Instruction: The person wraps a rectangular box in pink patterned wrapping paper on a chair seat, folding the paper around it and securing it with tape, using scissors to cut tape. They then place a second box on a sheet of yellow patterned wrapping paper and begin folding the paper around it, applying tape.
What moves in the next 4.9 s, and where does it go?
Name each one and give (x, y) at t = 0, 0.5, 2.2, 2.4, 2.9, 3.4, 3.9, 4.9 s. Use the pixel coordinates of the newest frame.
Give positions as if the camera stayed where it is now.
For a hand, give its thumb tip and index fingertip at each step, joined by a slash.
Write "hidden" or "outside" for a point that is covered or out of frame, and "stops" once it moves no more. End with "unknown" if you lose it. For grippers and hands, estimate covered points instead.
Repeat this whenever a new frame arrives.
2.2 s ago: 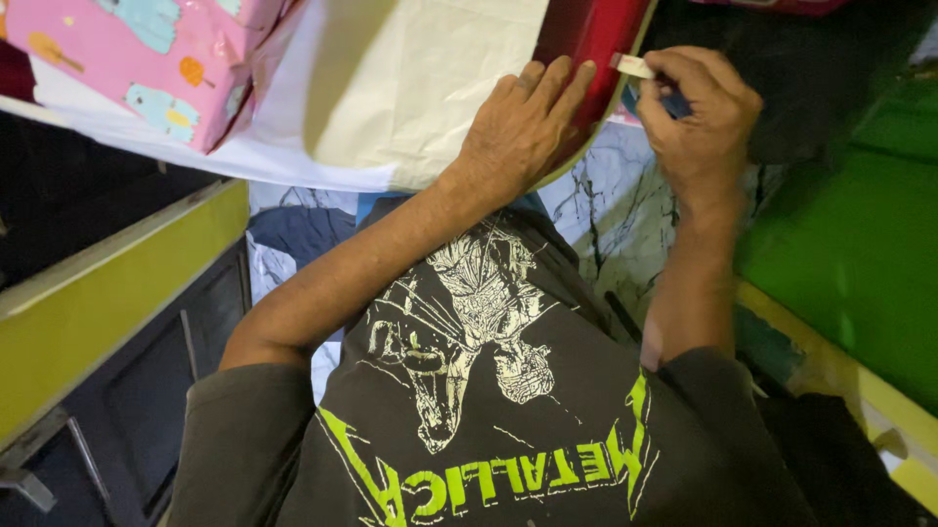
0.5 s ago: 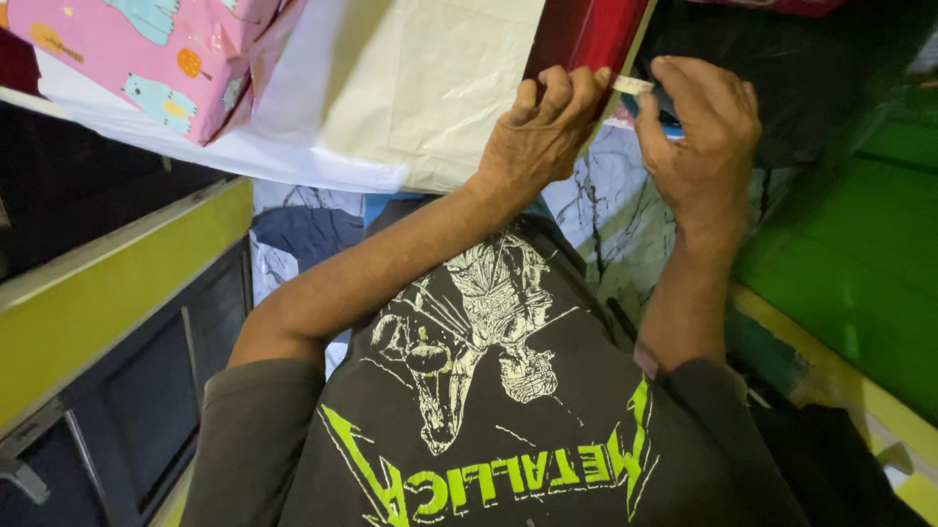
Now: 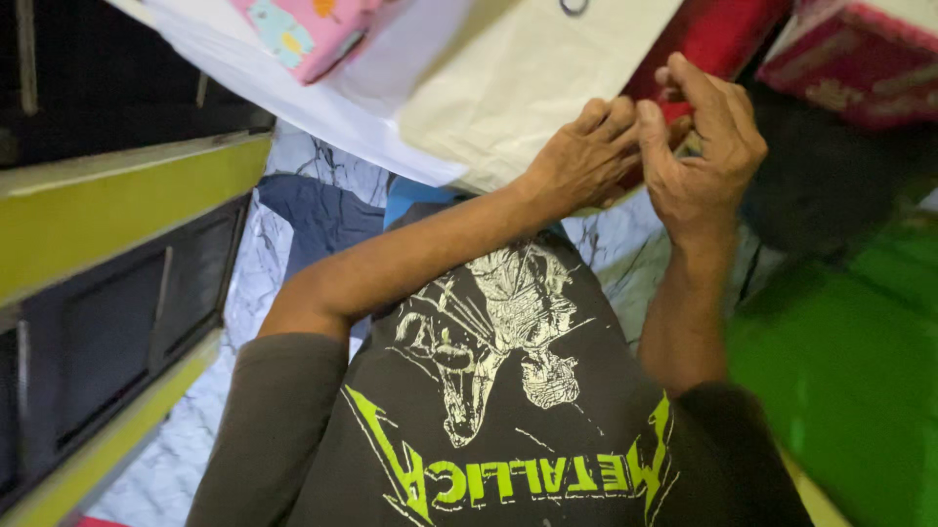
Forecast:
box wrapped in pink bear-patterned paper: (315, 26) (315, 26) outside outside outside (262, 3) (281, 32) outside
small roll of tape: (685, 153) (676, 183) stops
left hand: (629, 172)/(658, 117) (363, 45)/(259, 26) unknown
right hand: (654, 104)/(675, 68) outside (459, 36)/(454, 12) (476, 62)/(492, 17) (540, 140)/(557, 87) (500, 168)/(523, 169) (526, 139)/(550, 113) (406, 70)/outside

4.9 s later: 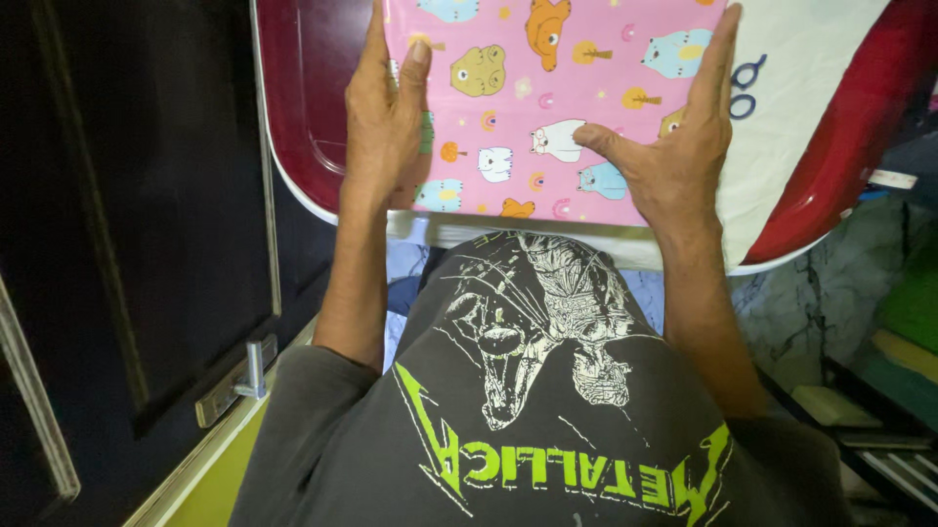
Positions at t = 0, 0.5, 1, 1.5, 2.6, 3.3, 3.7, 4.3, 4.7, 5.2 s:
box wrapped in pink bear-patterned paper: (550, 100) (549, 96) (549, 99) (540, 104) (537, 114) (536, 108) (531, 103) (578, 95) (580, 115) (580, 113)
left hand: (424, 51)/outside (419, 48)/outside (405, 11)/outside (418, 93)/(432, 106) (414, 153)/(430, 152) (431, 98)/(413, 65) (424, 88)/(432, 84) (401, 124)/(397, 119) (405, 131)/(403, 132) (399, 125)/(401, 123)
right hand: (580, 146)/(736, 25) (572, 137)/(730, 14) (588, 129)/(731, 13) (625, 136)/(641, 113) (648, 179)/(648, 142) (656, 101)/(687, 50) (654, 99)/(673, 54) (740, 200)/(755, 114) (730, 168)/(794, 116) (465, 223)/(482, 92)

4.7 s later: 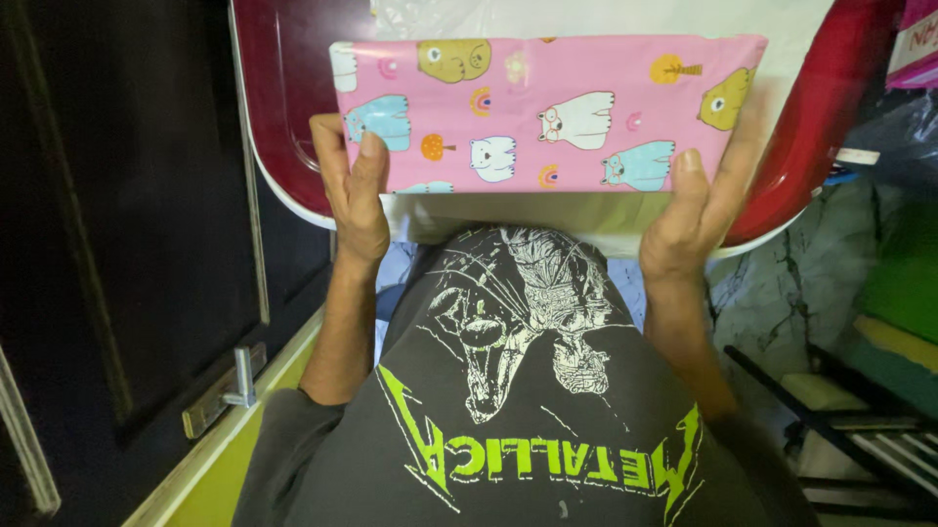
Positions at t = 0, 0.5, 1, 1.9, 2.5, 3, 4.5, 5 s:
box wrapped in pink bear-patterned paper: (539, 114) (537, 113) (524, 121) (503, 106) (478, 114) (473, 117) (523, 100) (520, 106)
left hand: (369, 140)/(369, 141) (362, 134)/(367, 131) (355, 138)/(356, 123) (382, 170)/(358, 128) (457, 156)/(418, 92) (527, 174)/(513, 103) (377, 110)/(387, 109) (412, 107)/(370, 86)
right hand: (689, 159)/(748, 104) (432, 226)/(436, 98) (659, 152)/(729, 38) (626, 202)/(671, 111) (574, 177)/(628, 105) (536, 189)/(605, 111) (605, 149)/(655, 81) (612, 112)/(676, 46)

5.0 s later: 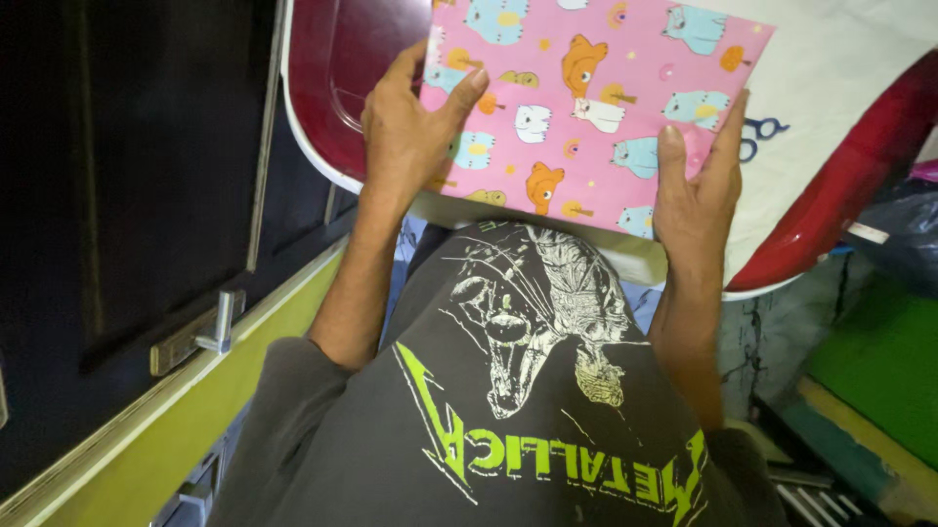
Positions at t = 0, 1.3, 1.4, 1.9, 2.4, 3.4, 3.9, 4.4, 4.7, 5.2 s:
box wrapped in pink bear-patterned paper: (586, 105) (615, 99) (603, 105) (610, 99) (594, 79) (590, 50) (575, 66) (571, 70) (564, 83) (495, 124)
left hand: (484, 77)/(438, 44) (370, 91)/(420, 82) (400, 102)/(418, 98) (386, 110)/(394, 71) (429, 128)/(543, 121) (523, 120)/(501, 57) (515, 131)/(503, 109) (470, 151)/(474, 130) (474, 145)/(492, 124) (467, 167)/(473, 138)
right hand: (671, 135)/(744, 88) (805, 196)/(773, 124) (780, 182)/(759, 133) (759, 182)/(755, 122) (745, 149)/(745, 76) (805, 28)/(767, 14) (725, 130)/(723, 74) (787, 80)/(741, 44) (743, 59)/(686, 43) (639, 152)/(631, 82)

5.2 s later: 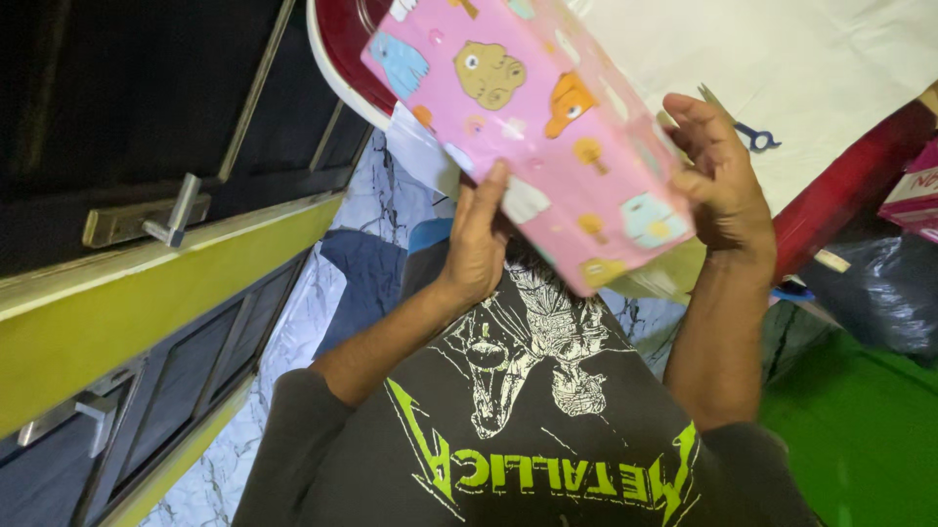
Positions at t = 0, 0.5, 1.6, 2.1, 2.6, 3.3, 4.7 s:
box wrapped in pink bear-patterned paper: (535, 132) (506, 85) outside outside outside stops
blue-handled scissors: (739, 126) (739, 126) (739, 126) (739, 126) (739, 126) (806, 152) outside
white-backed sheet of wrapping paper: (703, 66) (703, 66) (703, 66) (703, 66) (703, 66) (703, 66) (649, 131)
left hand: (495, 170)/(502, 138) (381, 74)/(447, 59) outside outside (459, 126)/(420, 81) (563, 193)/(570, 104) (576, 173)/(568, 88)
right hand: (670, 182)/(670, 106) (610, 135)/(611, 90) outside outside (626, 110)/(664, 75) (727, 147)/(745, 139) (720, 221)/(766, 230)

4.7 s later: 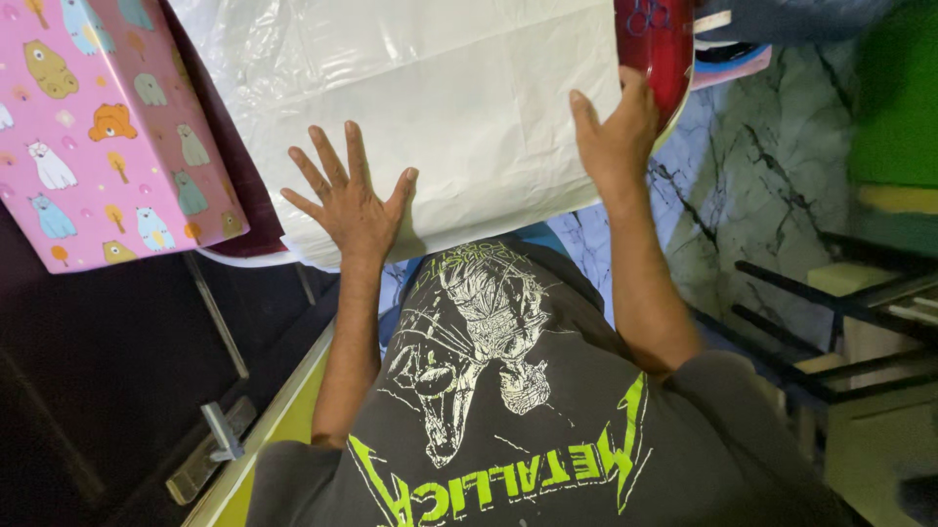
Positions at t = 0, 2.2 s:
white-backed sheet of wrapping paper: (425, 102) (395, 82)
left hand: (417, 173)/(351, 125) (377, 129)/(309, 78)
right hand: (574, 99)/(622, 68) outside

